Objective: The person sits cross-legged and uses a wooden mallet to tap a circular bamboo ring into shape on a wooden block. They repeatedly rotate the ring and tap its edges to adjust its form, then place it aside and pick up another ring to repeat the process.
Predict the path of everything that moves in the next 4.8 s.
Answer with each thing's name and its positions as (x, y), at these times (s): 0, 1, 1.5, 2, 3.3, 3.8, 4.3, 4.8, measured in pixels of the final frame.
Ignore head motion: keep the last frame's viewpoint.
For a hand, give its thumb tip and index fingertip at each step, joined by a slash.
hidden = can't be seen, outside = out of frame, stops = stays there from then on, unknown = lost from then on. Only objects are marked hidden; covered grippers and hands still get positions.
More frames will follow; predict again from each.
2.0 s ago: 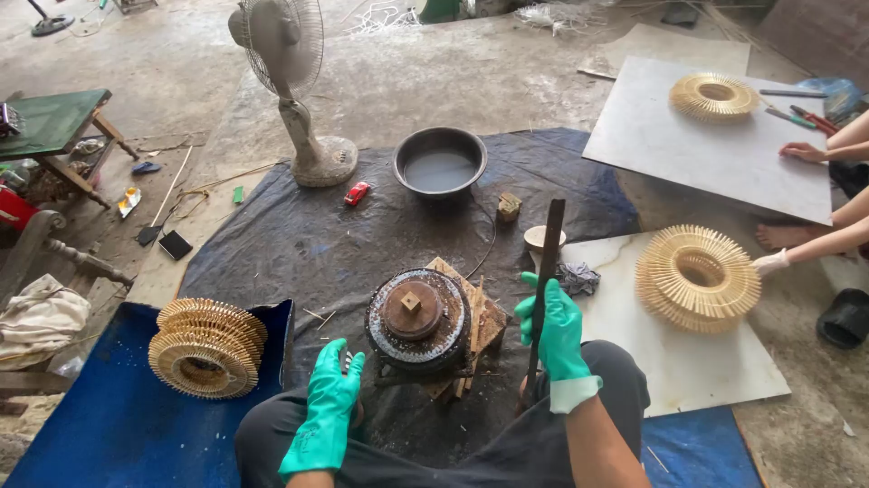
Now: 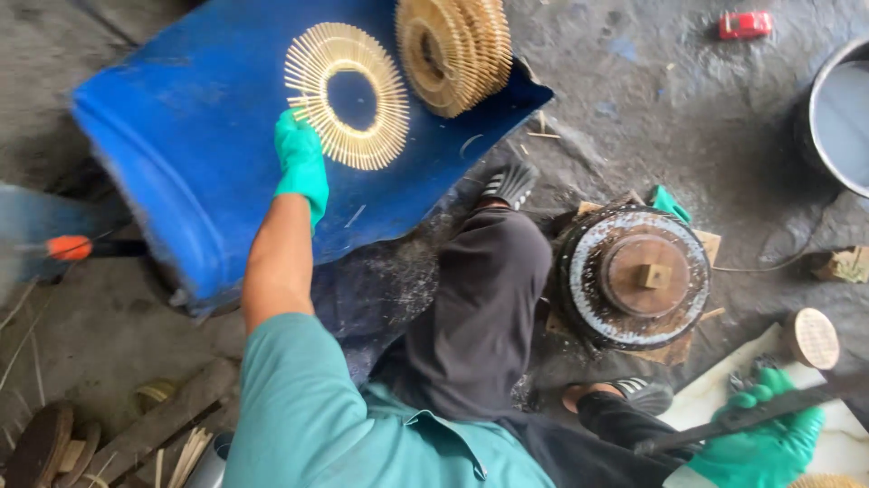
spoked bamboo ring: (349, 98) (679, 335) (655, 316) (651, 312) (694, 280) (683, 314) (664, 297) (663, 311)
long dark flat metal bar: (767, 408) (725, 448) (699, 424) (684, 413) outside outside outside outside
left hand: (307, 118)/(309, 103) (596, 294)/(616, 282) (589, 250)/(590, 250) (595, 253)/(596, 253) (611, 297)/(618, 266) (612, 328)/(623, 299) (601, 322)/(608, 294) (602, 325)/(613, 301)
right hand: outside (733, 424)/(727, 417) (710, 397)/(704, 398) (697, 387)/(695, 386) outside outside/(692, 487) outside/(689, 479) outside/(661, 472)

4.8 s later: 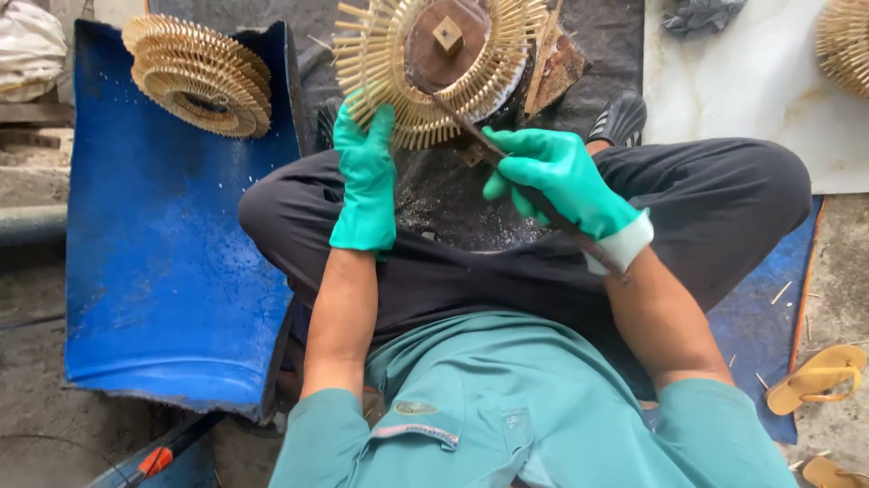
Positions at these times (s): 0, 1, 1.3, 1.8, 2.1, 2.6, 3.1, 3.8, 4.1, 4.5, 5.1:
spoked bamboo ring: (437, 49) (431, 59) (433, 65) (451, 60) (437, 66) (459, 44) (430, 73) (435, 70) (438, 66) (424, 72) (403, 66)
long dark flat metal bar: (527, 186) (518, 195) (513, 189) (515, 181) (532, 213) (522, 186) (520, 206) (534, 225) (506, 181) (526, 212) (595, 141)
left hand: (390, 106)/(375, 84) (388, 110)/(372, 91) (384, 114)/(369, 98) (403, 119)/(385, 91) (391, 114)/(377, 96) (409, 113)/(389, 84) (389, 119)/(377, 104) (394, 119)/(378, 102) (403, 128)/(385, 101) (388, 119)/(374, 101) (367, 117)/(350, 96)
right hand: (505, 163)/(485, 136) (496, 156)/(482, 126) (500, 161)/(483, 134) (505, 170)/(485, 138) (507, 170)/(490, 137) (508, 170)/(489, 141) (495, 178)/(477, 147) (498, 187)/(482, 154) (503, 176)/(482, 146) (497, 182)/(478, 151) (587, 131)/(574, 92)

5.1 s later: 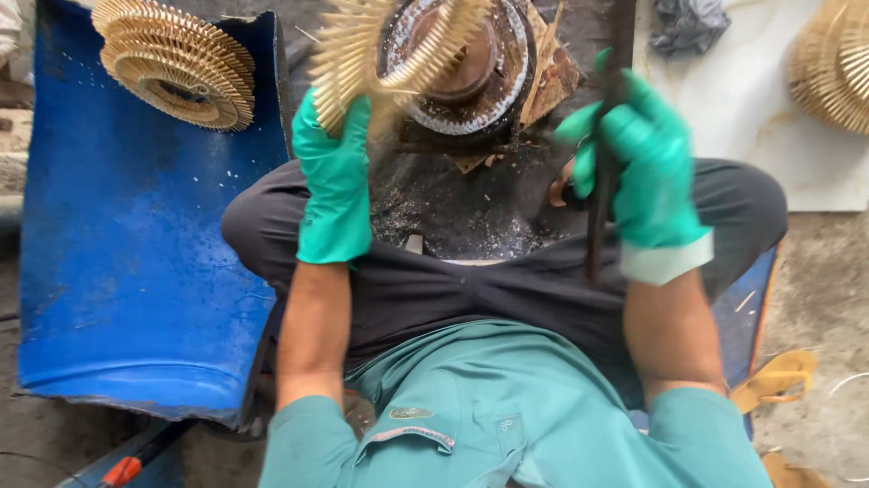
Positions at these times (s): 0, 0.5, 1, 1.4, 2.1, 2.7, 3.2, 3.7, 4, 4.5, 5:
spoked bamboo ring: (401, 38) (443, 30) (433, 52) (428, 49) (428, 49) (437, 57) (442, 43) (444, 49) (443, 47) (441, 54) (441, 64)
long dark flat metal bar: (610, 129) (555, 46) (533, 25) (526, 21) (529, 33) (597, 35) (554, 70) (548, 76) (597, 105) (526, 166) (541, 156)
round wooden mold with square peg: (451, 54) (451, 54) (451, 54) (451, 54) (451, 54) (441, 50) (446, 37) (449, 40) (444, 40) (442, 49) (443, 61)
left hand: (362, 95)/(342, 72) (422, 148)/(408, 74) (377, 95)/(362, 67) (370, 89)/(353, 60) (465, 97)/(435, 29) (464, 95)/(422, 27) (461, 96)/(450, 11) (457, 97)/(467, 14) (453, 100)/(433, 23) (453, 102)/(431, 32) (440, 103)/(447, 44)
right hand: (603, 118)/(589, 74) (520, 43)/(524, 42) (498, 42)/(508, 43) (494, 38)/(506, 39) (495, 44)/(507, 49) (568, 24)/(572, 49) (519, 33)/(540, 45) (508, 56)/(540, 41) (615, 34)/(601, 42) (528, 133)/(521, 120) (550, 126)/(546, 108)

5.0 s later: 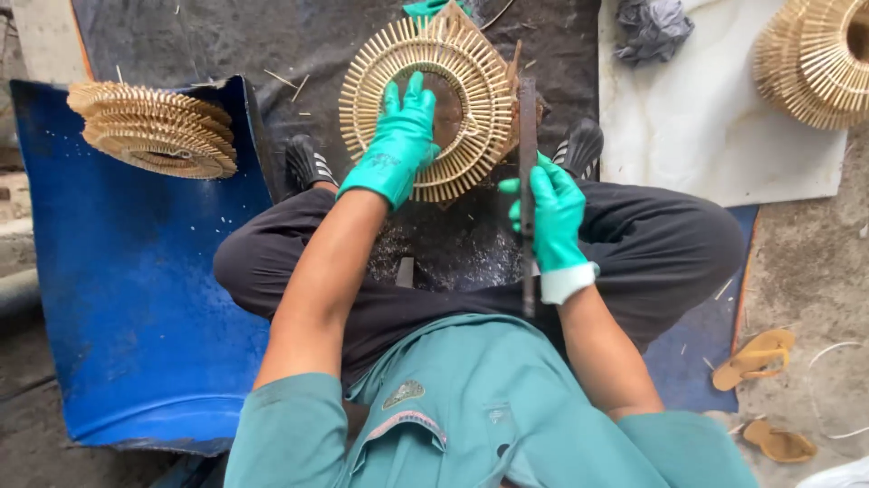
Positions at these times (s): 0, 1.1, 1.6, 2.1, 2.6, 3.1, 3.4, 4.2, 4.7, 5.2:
long dark flat metal bar: (528, 198) (529, 226) (532, 216) (531, 218) (528, 226) (521, 194) (517, 199) (539, 220) (540, 204) (525, 206)
left hand: (427, 145)/(429, 90) (446, 130)/(411, 77) (439, 134)/(416, 76) (445, 142)/(437, 90) (439, 145)/(442, 96) (446, 148)/(413, 85) (437, 153)/(425, 88) (440, 149)/(436, 89) (441, 152)/(444, 103) (447, 150)/(430, 88)
right hand: (534, 171)/(529, 151) (529, 192)/(519, 181) (533, 187)/(525, 175) (533, 188)/(525, 177) (537, 187)/(528, 185) (523, 160)/(513, 152) (518, 166)/(511, 156) (539, 179)/(532, 173) (543, 176)/(536, 166) (535, 172)/(530, 163)

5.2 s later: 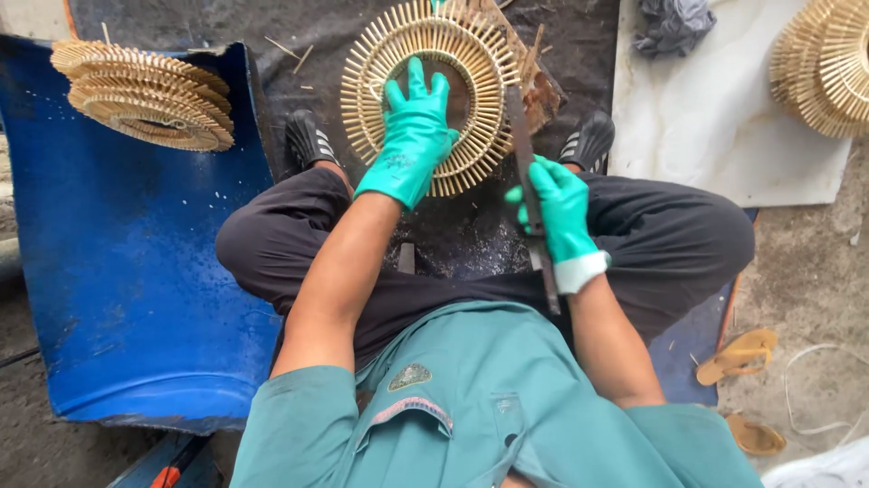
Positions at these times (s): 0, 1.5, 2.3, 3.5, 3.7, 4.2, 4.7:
spoked bamboo ring: (430, 99) (431, 94) (436, 99) (425, 77) (416, 66) (421, 72) (426, 99)
long dark flat metal bar: (532, 201) (533, 213) (565, 168) (522, 123) stops
round wooden mold with square peg: (430, 100) (430, 95) (435, 102) (426, 86) (414, 86) stops
left hand: (455, 138)/(440, 72) (426, 132)/(450, 88) (436, 125)/(419, 72) (436, 173)/(462, 140) (415, 134)/(428, 96) (336, 102)/(322, 77) (359, 127)/(352, 110)
right hand: (544, 166)/(539, 156) (537, 181)/(530, 170) (571, 140)/(567, 131) outside outside (498, 48)/(502, 48) (479, 73)/(496, 76)

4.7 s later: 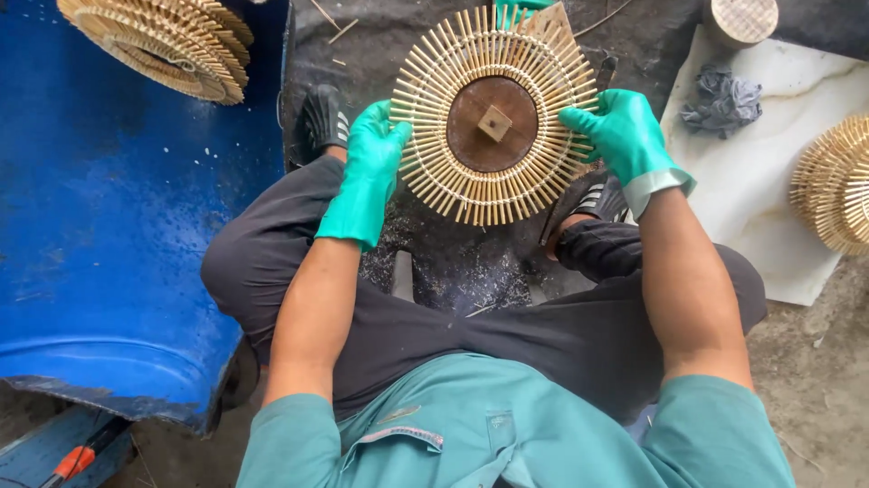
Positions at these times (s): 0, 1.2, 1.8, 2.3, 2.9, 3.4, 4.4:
spoked bamboo ring: (494, 118) (492, 136) (484, 126) (460, 113) (488, 163) (487, 183) (501, 173)
round wooden mold with square peg: (493, 123) (502, 141) (494, 133) (508, 142) (489, 175) (487, 189) (503, 179)
left hand: (410, 124)/(408, 104) (484, 173)/(507, 117) (475, 147)/(488, 105) (453, 148)/(445, 107) (381, 143)/(395, 136) (401, 183)/(395, 173) (437, 166)/(417, 141)
right hand: (562, 112)/(575, 119) (579, 133)/(609, 127) (653, 110)/(674, 102) (654, 119)/(666, 89) (575, 134)/(566, 141) (610, 141)/(604, 150) (579, 163)/(582, 187)

